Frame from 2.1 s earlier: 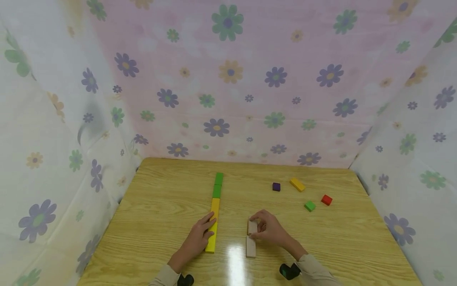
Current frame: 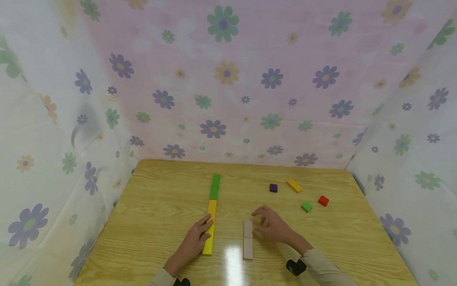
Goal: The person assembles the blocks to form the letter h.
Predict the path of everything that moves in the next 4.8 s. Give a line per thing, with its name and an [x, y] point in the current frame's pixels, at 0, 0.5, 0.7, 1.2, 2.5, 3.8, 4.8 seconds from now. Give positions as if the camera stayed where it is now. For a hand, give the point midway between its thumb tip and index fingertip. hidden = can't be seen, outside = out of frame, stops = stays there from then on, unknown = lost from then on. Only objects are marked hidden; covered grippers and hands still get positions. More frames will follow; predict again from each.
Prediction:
yellow rectangular block: [294, 185] [294, 185] [294, 185] [294, 185] [293, 185] [295, 182] [276, 185]
right hand: [257, 222] [272, 207] [277, 203] [286, 196] [298, 187] [302, 185] [283, 189]

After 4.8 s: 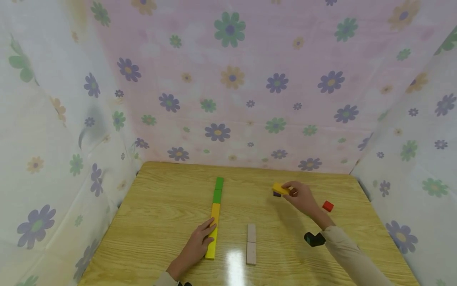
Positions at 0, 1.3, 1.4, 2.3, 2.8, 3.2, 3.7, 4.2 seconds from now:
yellow rectangular block: [281, 189] [258, 196] [257, 196] [242, 202] [238, 205] [234, 206] [229, 207] [227, 207]
right hand: [287, 193] [264, 200] [262, 200] [248, 206] [244, 208] [239, 210] [234, 210] [232, 210]

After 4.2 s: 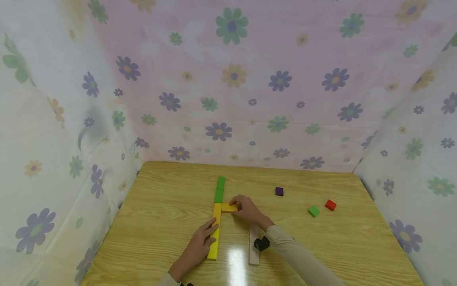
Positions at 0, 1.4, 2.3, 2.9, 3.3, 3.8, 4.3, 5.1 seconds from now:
purple cube block: [279, 191] [279, 191] [279, 191] [279, 191] [280, 191] [280, 191] [277, 191] [263, 198]
right hand: [234, 210] [260, 200] [275, 194] [284, 192] [283, 192] [283, 193] [281, 193] [266, 200]

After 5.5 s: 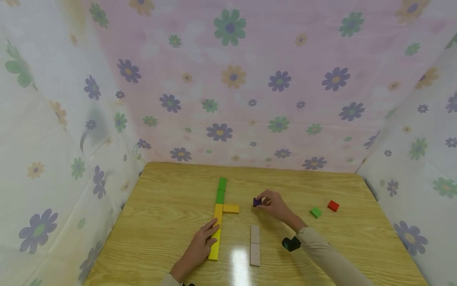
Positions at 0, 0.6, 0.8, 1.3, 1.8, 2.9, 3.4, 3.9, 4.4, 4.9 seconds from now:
purple cube block: [257, 202] [248, 206] [247, 206] [243, 209] stops
right hand: [261, 205] [253, 209] [251, 210] [247, 211] [245, 212] [272, 202] [287, 203] [302, 204] [315, 207] [319, 213]

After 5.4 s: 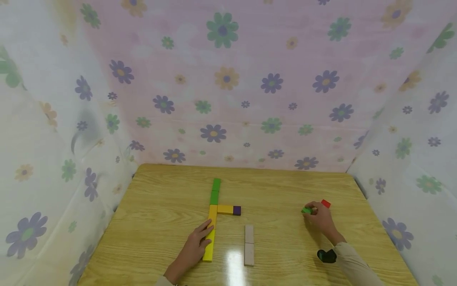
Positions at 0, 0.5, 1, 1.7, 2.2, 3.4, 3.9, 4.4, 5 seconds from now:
small green block: [307, 211] [300, 208] [289, 206] [275, 207] [265, 208] [250, 209] [247, 209] stops
right hand: [309, 211] [303, 210] [292, 208] [278, 210] [268, 210] [252, 211] [249, 212] stops

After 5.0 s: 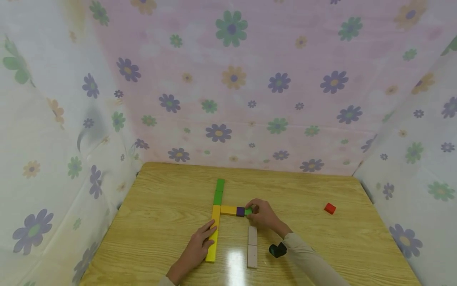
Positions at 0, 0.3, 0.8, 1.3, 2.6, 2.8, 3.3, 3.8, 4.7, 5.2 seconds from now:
small red block: [330, 208] [330, 208] [330, 208] [330, 208] [330, 208] [330, 208] [330, 208] [329, 208] [309, 207] [295, 205]
right hand: [251, 214] [252, 213] [266, 206] [285, 203] [320, 204] [322, 204] [330, 206] [331, 210] [311, 207] [297, 206]

